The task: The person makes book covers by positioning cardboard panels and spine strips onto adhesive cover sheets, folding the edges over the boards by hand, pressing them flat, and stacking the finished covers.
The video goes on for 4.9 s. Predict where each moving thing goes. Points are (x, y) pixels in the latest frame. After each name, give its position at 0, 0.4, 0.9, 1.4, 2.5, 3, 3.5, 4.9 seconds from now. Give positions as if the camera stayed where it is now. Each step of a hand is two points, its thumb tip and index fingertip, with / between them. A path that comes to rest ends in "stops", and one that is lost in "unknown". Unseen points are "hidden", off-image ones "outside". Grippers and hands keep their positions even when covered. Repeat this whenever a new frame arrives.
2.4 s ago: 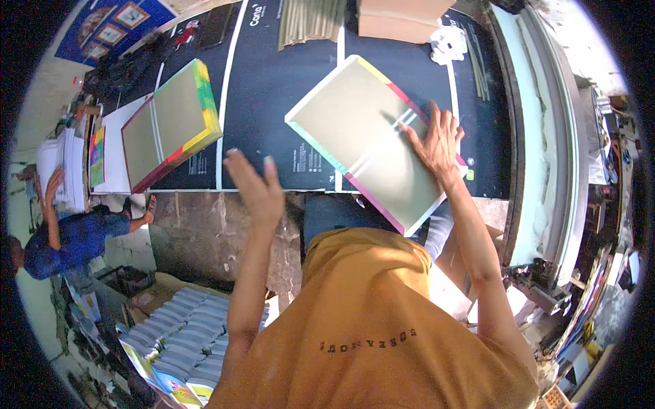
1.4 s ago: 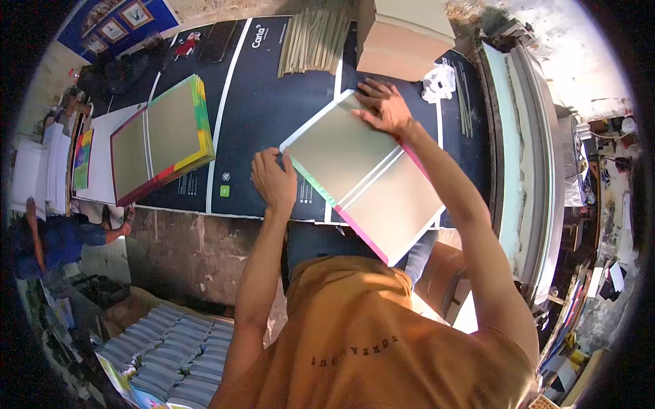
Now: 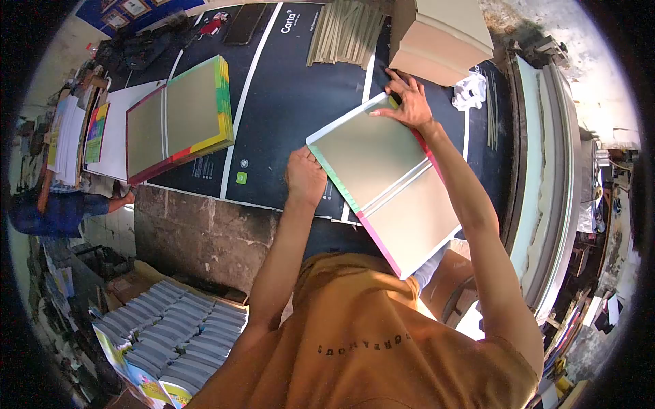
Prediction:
colorful book cover with boards: (387, 182) (387, 183) (389, 184) (396, 187) (388, 190) (395, 188) (408, 186) (372, 197)
left hand: (301, 145)/(319, 137) (301, 146)/(318, 138) (379, 131)/(358, 111) (382, 139)/(365, 112) (369, 141)/(354, 111) (351, 168)/(328, 142) (344, 161)/(324, 146) (345, 145)/(317, 119)

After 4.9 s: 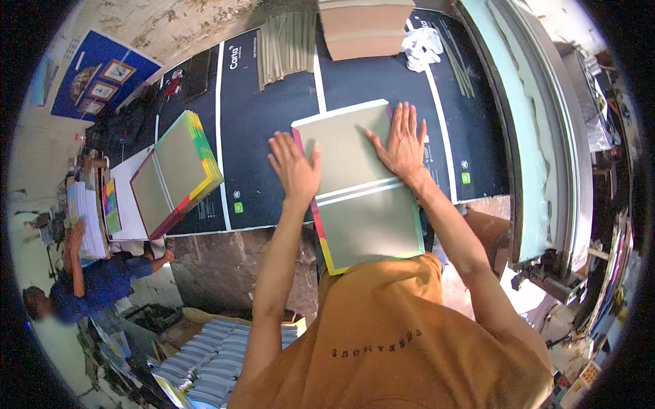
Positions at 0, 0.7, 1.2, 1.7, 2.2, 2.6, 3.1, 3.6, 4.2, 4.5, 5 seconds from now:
colorful book cover with boards: (356, 188) (359, 188) (360, 187) (363, 193) (362, 193) (363, 192) (367, 198) stops
left hand: (316, 148)/(283, 135) (293, 129)/(287, 127) (295, 130)/(290, 129) (296, 130)/(290, 133) (288, 135)/(303, 130) (329, 119)/(317, 123) (366, 142)/(355, 130) (351, 147)/(338, 122) (334, 154)/(323, 133) (327, 152)/(320, 136) (357, 139)/(340, 110)
right hand: (371, 135)/(399, 106) (382, 126)/(392, 107) (384, 122)/(392, 108) (371, 122)/(390, 104) (370, 122)/(392, 106) (374, 124)/(398, 104) (368, 128)/(382, 93) (364, 133)/(369, 107) (364, 133)/(369, 108) (333, 147)/(338, 119) (367, 138)/(370, 115)

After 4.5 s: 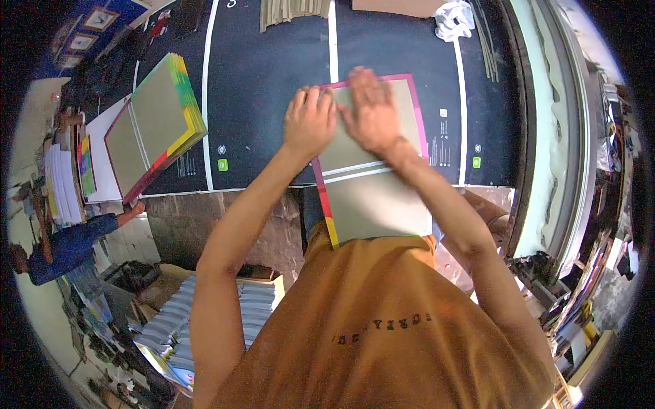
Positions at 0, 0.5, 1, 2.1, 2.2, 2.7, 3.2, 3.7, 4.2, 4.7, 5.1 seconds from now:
colorful book cover with boards: (370, 166) (366, 165) (365, 161) (373, 110) (368, 108) (367, 107) stops
left hand: (335, 109)/(329, 90) (371, 100)/(357, 65) (332, 11)/(316, 20) (233, 130)/(238, 101) (253, 147)/(258, 118) (335, 114)/(322, 88) unknown
right hand: (341, 105)/(352, 74) (382, 100)/(389, 75) (390, 100)/(394, 83) (472, 178)/(492, 145) (437, 192)/(450, 143) (347, 118)/(364, 88) (345, 89)/(365, 62) (353, 187)/(376, 153) (356, 193)/(375, 158) (431, 175)/(445, 155) (451, 166)/(451, 157)

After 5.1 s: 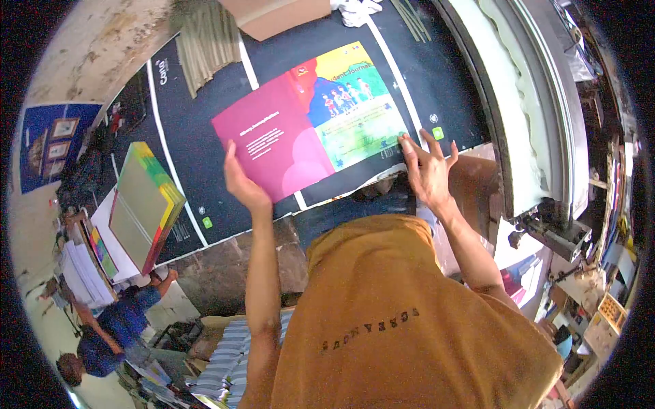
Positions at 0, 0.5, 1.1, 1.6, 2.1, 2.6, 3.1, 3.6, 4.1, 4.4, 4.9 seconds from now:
colorful book cover with boards: (310, 121) (309, 120) (239, 60) (231, 49) (248, 99) (142, 204) (149, 209) (147, 207) (141, 203) stops
left hand: (236, 159)/(228, 142) (230, 159)/(231, 157) (128, 138)/(131, 127) (119, 130)/(124, 116) (149, 172)/(155, 170) (108, 262)/(111, 259) (145, 273)/(141, 270) (148, 275)/(142, 272) (144, 279)/(143, 286) (140, 221)/(162, 216) (336, 142)/(331, 141)
right hand: (405, 151)/(405, 141) (380, 98)/(381, 102) (357, 41)/(363, 50) (368, 37)/(371, 44) (343, 63)/(353, 71) (145, 187)/(159, 181) (167, 215)/(173, 191) (176, 208)/(179, 197) (203, 229)/(216, 221) (413, 226)/(420, 224) (483, 235)/(486, 234)

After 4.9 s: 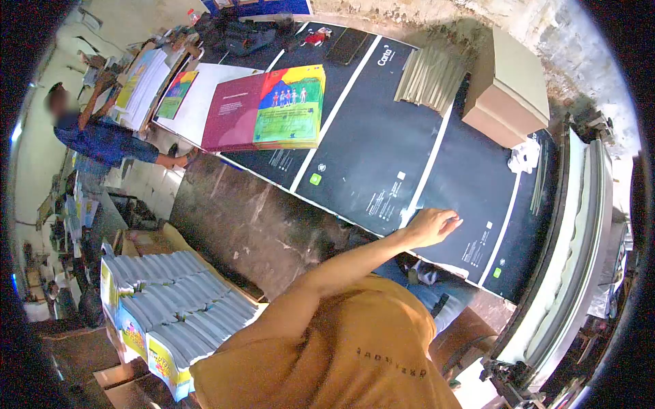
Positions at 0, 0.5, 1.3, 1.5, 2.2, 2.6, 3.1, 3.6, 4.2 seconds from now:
printed cover sheet with white back: hidden hidden hidden hidden (608, 306) (600, 301) (599, 315) (598, 322) (572, 297)
left hand: (459, 224)/(454, 220) (454, 226)/(456, 220) (453, 227)/(456, 222) (457, 228)/(460, 223) (347, 187)/(346, 178) (449, 185)/(450, 179) (576, 273)/(571, 270) (577, 279)/(571, 280) (563, 233)/(555, 238)
right hand: (453, 365)/(454, 366) (461, 365)/(466, 364) (504, 385)/(513, 380) (543, 408)/(554, 403) (593, 295)/(587, 306) (590, 284)/(601, 274) (582, 294)/(595, 282) (587, 294)/(593, 280) (593, 237)/(598, 205)

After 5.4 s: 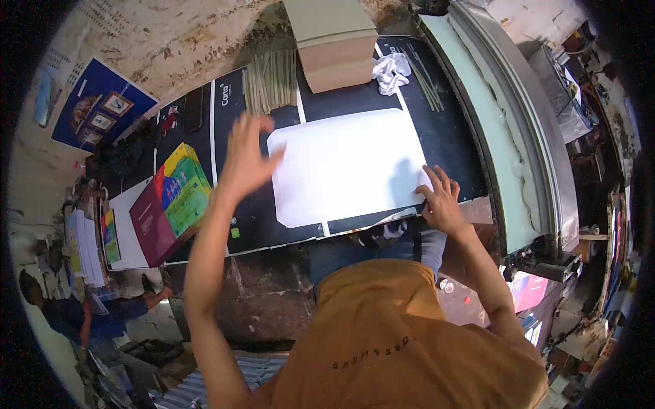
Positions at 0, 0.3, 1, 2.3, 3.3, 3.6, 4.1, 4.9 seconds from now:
grey cardboard panel: (327, 17) (326, 11) (328, 96) (312, 171) stops
left hand: (279, 150)/(268, 128) (322, 44)/(306, 21) (254, 106)/(249, 87) (285, 193)/(275, 187) stops
right hand: (429, 207)/(420, 191) (451, 222)/(451, 203) (391, 132)/(386, 130) (342, 179)/(347, 171) (343, 179)/(349, 171) (343, 178)/(348, 171) (343, 178)/(348, 174) (346, 175)/(334, 161)

